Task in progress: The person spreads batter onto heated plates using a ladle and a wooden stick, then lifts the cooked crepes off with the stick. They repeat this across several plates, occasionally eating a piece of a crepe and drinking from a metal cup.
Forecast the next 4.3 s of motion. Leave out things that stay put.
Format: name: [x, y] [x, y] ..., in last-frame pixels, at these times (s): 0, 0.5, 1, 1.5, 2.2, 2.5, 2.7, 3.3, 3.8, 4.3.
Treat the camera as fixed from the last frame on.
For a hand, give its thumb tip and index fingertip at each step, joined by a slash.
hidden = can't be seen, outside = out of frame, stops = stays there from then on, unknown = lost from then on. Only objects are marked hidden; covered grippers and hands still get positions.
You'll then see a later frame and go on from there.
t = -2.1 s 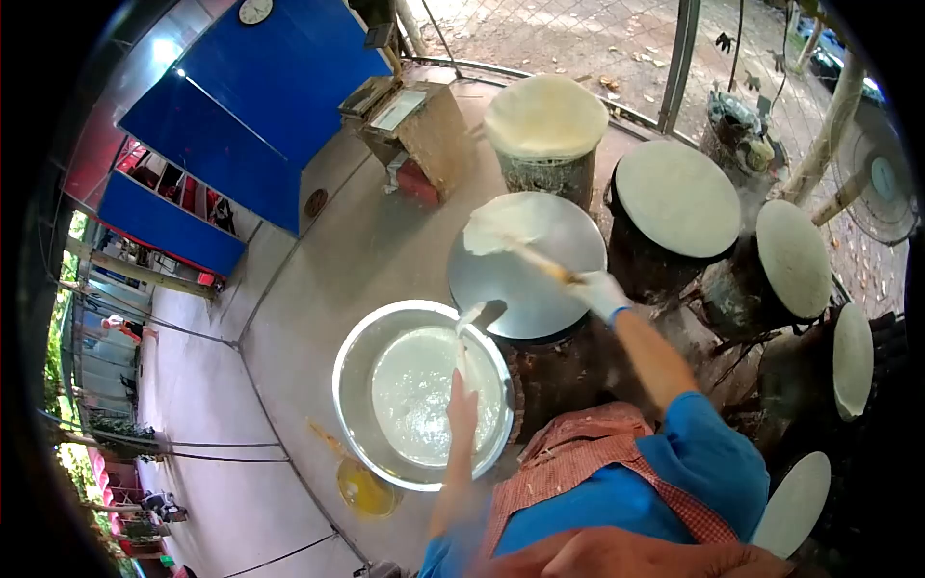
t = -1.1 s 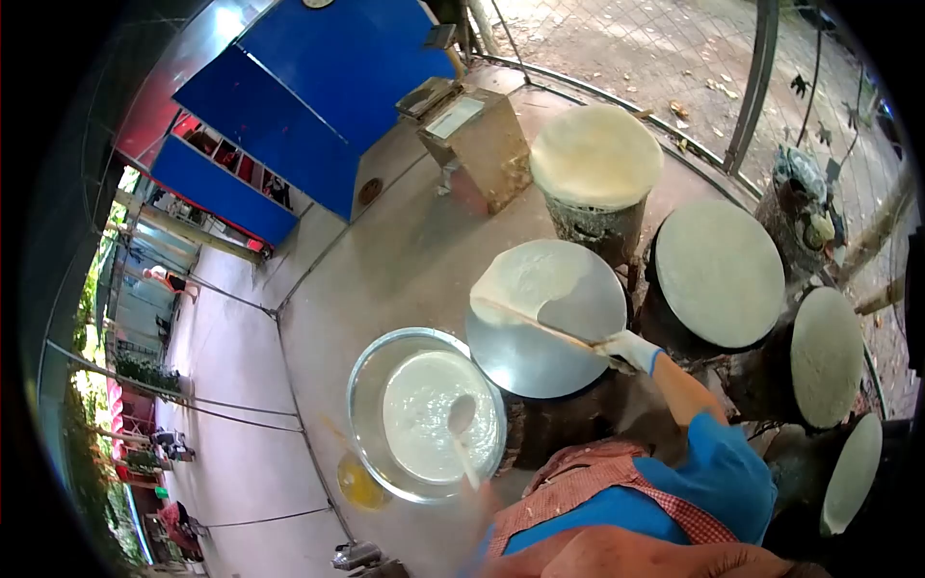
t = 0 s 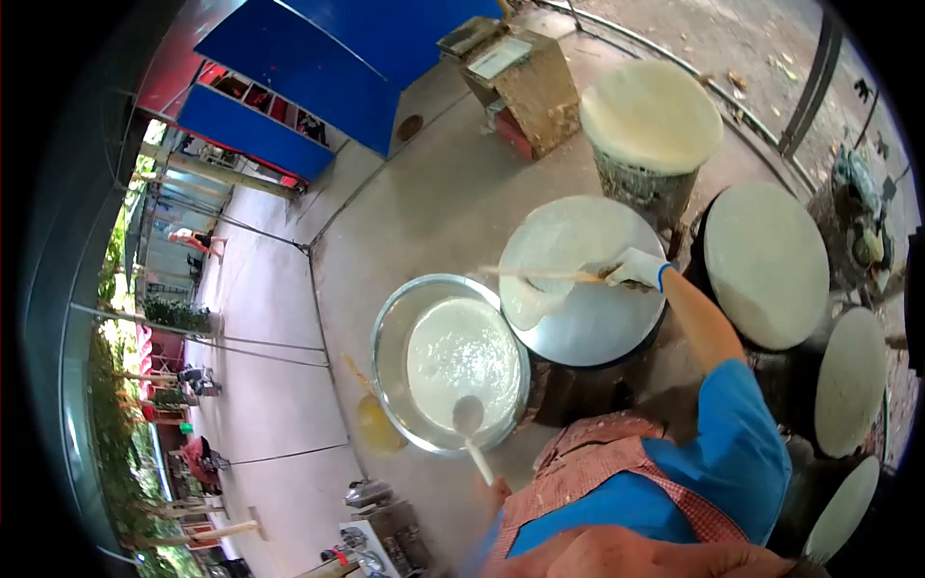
metal ladle with white handle: [473, 438] [465, 452] [437, 467] [419, 491] [458, 471] [484, 454] [497, 445] [479, 454] [463, 439] [506, 366]
long flat wooden stick: [549, 275] [556, 306] [571, 386] [539, 396] [605, 356] [643, 316] [630, 349] [658, 318] [655, 295] [657, 344]
left hand: [499, 479]/[489, 472] [493, 491]/[482, 478] [449, 497]/[443, 479] [431, 525]/[428, 500] [463, 511]/[471, 491] [488, 497]/[492, 475] [504, 489]/[508, 470] [488, 489]/[492, 474] [467, 470]/[471, 455] [519, 379]/[512, 383]
right hand: [617, 283]/[611, 280] [620, 299]/[612, 294] [592, 441]/[601, 429] [561, 437]/[572, 427] [612, 396]/[619, 385] [653, 366]/[659, 360] [653, 410]/[658, 401] [657, 356]/[657, 353] [662, 327]/[668, 321] [666, 378]/[673, 367]

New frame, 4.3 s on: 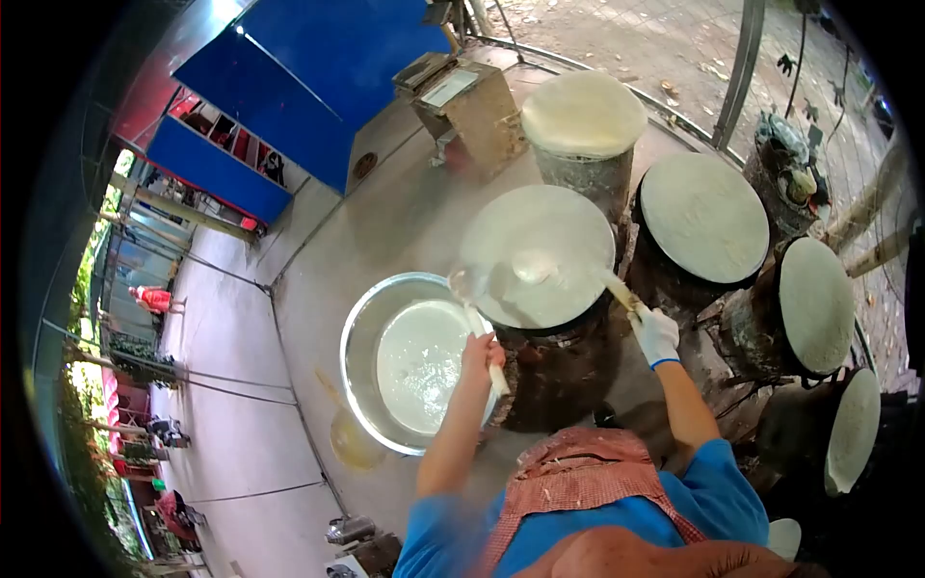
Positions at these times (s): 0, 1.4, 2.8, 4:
metal ladle with white handle: [477, 321] [768, 434] [857, 396] [791, 446]
long flat wooden stick: [614, 286] [815, 445] [837, 454] [860, 462]
left hand: [491, 331]/[484, 337] [754, 439]/[763, 447] [854, 404]/[851, 403] [780, 443]/[782, 456]
right hand: [630, 316]/[634, 306] [792, 492]/[795, 497] [828, 468]/[826, 470] [830, 503]/[833, 492]

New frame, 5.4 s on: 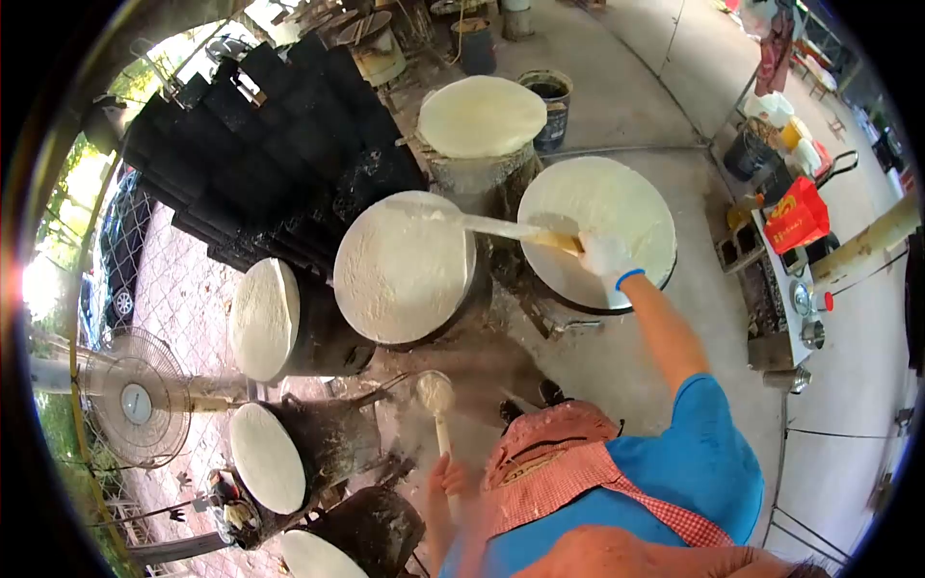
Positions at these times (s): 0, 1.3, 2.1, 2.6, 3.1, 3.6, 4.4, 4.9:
metal ladle with white handle: [439, 426] [416, 384] [413, 395] [425, 480] outside [637, 561] hidden outside
long flat wooden stick: [513, 231] [422, 8] [559, 78] [400, 183] [508, 565] outside outside outside
thin round crepe: [597, 231] [536, 63] [484, 121] stops
left hand: [441, 459]/[455, 443] [424, 409]/[428, 391] [422, 412]/[424, 396] [445, 496]/[442, 481] [623, 577]/[613, 576] [642, 554]/[646, 549] unknown
right hand: [585, 253]/[586, 245] outside [545, 123]/[548, 130] [468, 210]/[474, 203] [501, 517]/[488, 515] outside outside [628, 568]/[616, 564]

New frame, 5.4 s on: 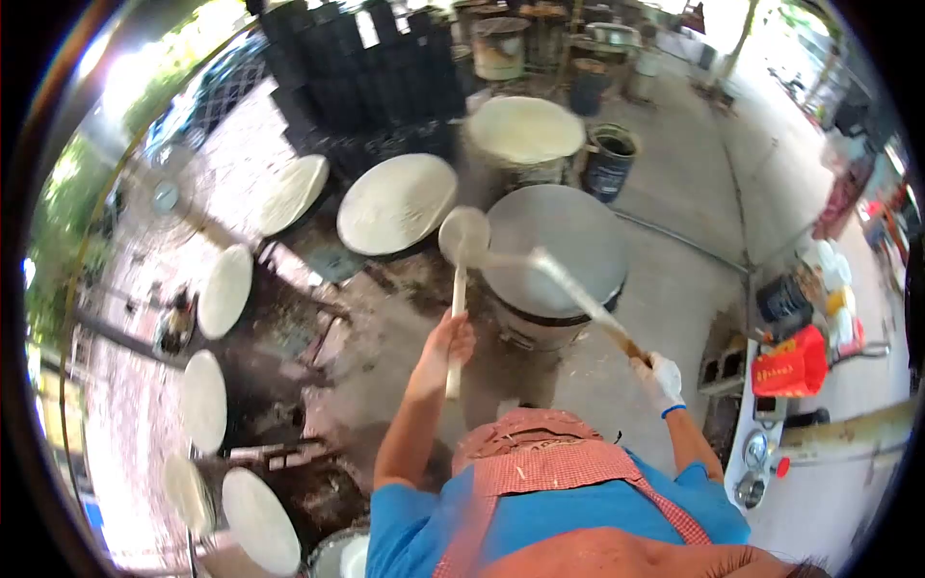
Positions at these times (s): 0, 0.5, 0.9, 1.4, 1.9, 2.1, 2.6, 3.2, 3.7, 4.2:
metal ladle with white handle: [460, 286] [537, 208] [502, 172] [462, 273] [465, 272] [450, 285] [432, 327] [419, 348] [413, 359] [390, 374]
long flat wooden stick: [590, 306] [616, 264] [597, 243] [559, 233] [580, 249] [588, 248] [577, 218] [557, 255] [560, 270] [595, 311]
left hand: [460, 314]/[461, 315] [530, 245]/[526, 213] [500, 210]/[492, 179] [444, 320]/[443, 288] [452, 318]/[447, 295] [438, 337]/[431, 310] [442, 369]/[429, 352] [439, 380]/[428, 369] [435, 394]/[426, 386] [402, 407]/[395, 395]
right hand: [634, 365]/[643, 354] [627, 335]/[632, 324] [588, 286]/[591, 284] [571, 278]/[578, 276] [592, 277]/[589, 277] [610, 274]/[605, 273] [608, 244]/[604, 243] [602, 264]/[597, 266] [616, 271]/[611, 273] [658, 338]/[651, 332]

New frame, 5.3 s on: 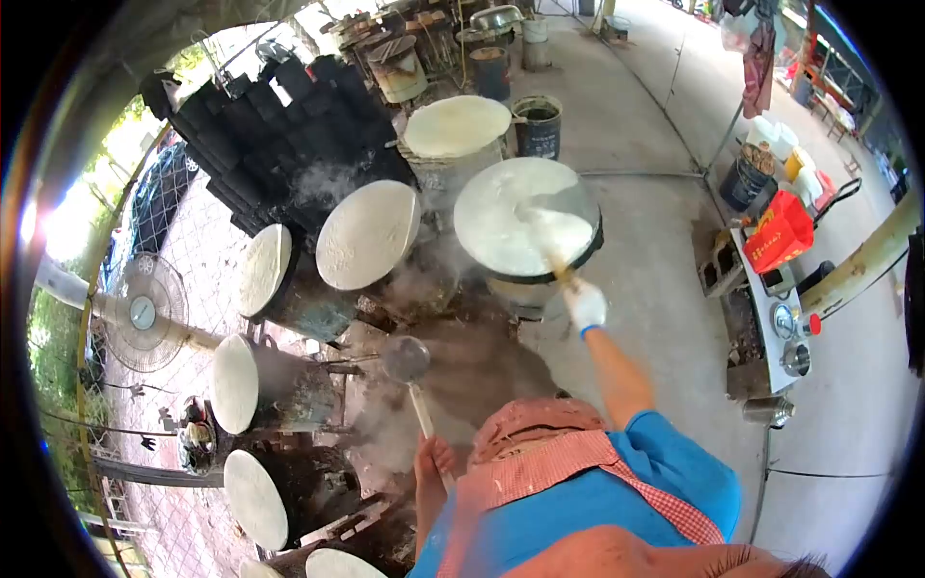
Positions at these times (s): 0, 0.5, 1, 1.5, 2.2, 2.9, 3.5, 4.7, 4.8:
metal ladle with white handle: [418, 397] [458, 355] [460, 366] [423, 349] [474, 246] [390, 341] [320, 397] [265, 365] [267, 366]
long flat wooden stick: [549, 249] [574, 268] [551, 239] [582, 206] [593, 240] [427, 291] [304, 313] [180, 215] [178, 203]
thin round crepe: [264, 269] [264, 269] [264, 269] [264, 269] [264, 269] [264, 269] [264, 269] [227, 230] [225, 219]
left hand: [431, 436]/[432, 420] [466, 398]/[466, 387] [466, 399]/[470, 390] [431, 380]/[439, 386] [490, 255]/[486, 262] [395, 349]/[398, 352] [329, 409]/[330, 404] [268, 377]/[272, 375] [270, 377]/[275, 375]
right hand: [565, 294]/[571, 290] [603, 290]/[605, 287] [570, 251]/[573, 251] [600, 249]/[602, 251] [613, 289]/[618, 284] [503, 332]/[500, 313] [343, 296]/[342, 287] [212, 208]/[215, 203] [210, 199]/[214, 192]

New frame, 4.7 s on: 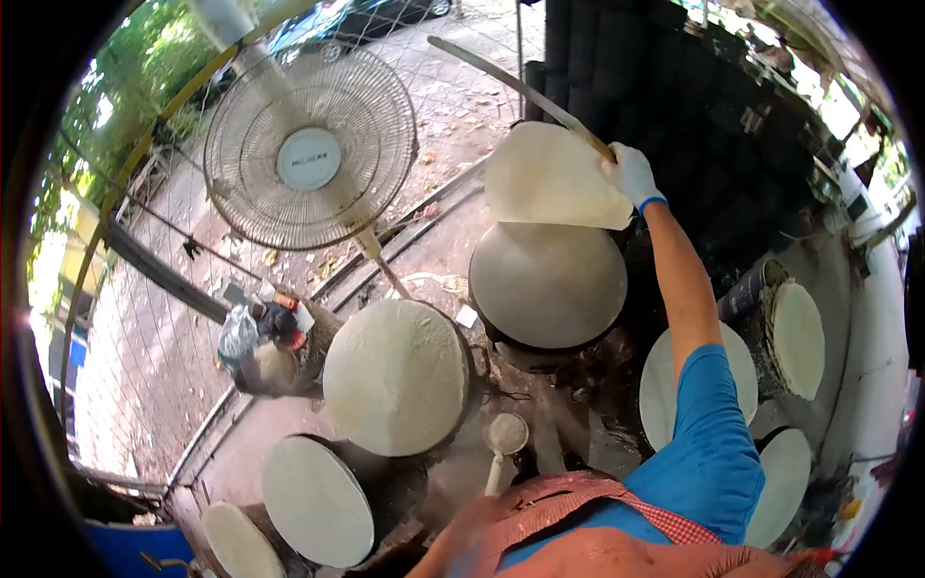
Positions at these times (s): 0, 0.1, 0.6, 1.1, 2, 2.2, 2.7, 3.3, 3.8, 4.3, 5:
metal ladle with white handle: [500, 460] [499, 459] [542, 449] [617, 460] [607, 499] [565, 534] outside outside outside outside outside
long flat wooden stick: [528, 91] [543, 72] [851, 171] [863, 377] [815, 339] [661, 356] [514, 466] [402, 484] [242, 307] [199, 484] [150, 526]
thin round crepe: [554, 178] [566, 163] [746, 217] [807, 342] [801, 344] [801, 344] [801, 344] hidden hidden hidden hidden
thin round crepe: [395, 377] [395, 377] [395, 377] [395, 377] [395, 377] [395, 377] [395, 377] [395, 377] [336, 306] [293, 372] [227, 570]
left hand: [500, 488]/[506, 485] [501, 486]/[507, 483] [549, 469]/[555, 466] [627, 465]/[629, 459] [604, 524]/[613, 521] [567, 553]/[573, 539] outside outside outside outside outside
right hand: [602, 157]/[607, 153] [616, 144]/[620, 137] [837, 204]/[833, 207] [833, 383]/[831, 385] [791, 389]/[788, 389] [699, 404]/[697, 395] [580, 479]/[585, 461] [441, 429]/[432, 425] [315, 279]/[317, 265] [196, 443]/[194, 430] [192, 546]/[197, 548]

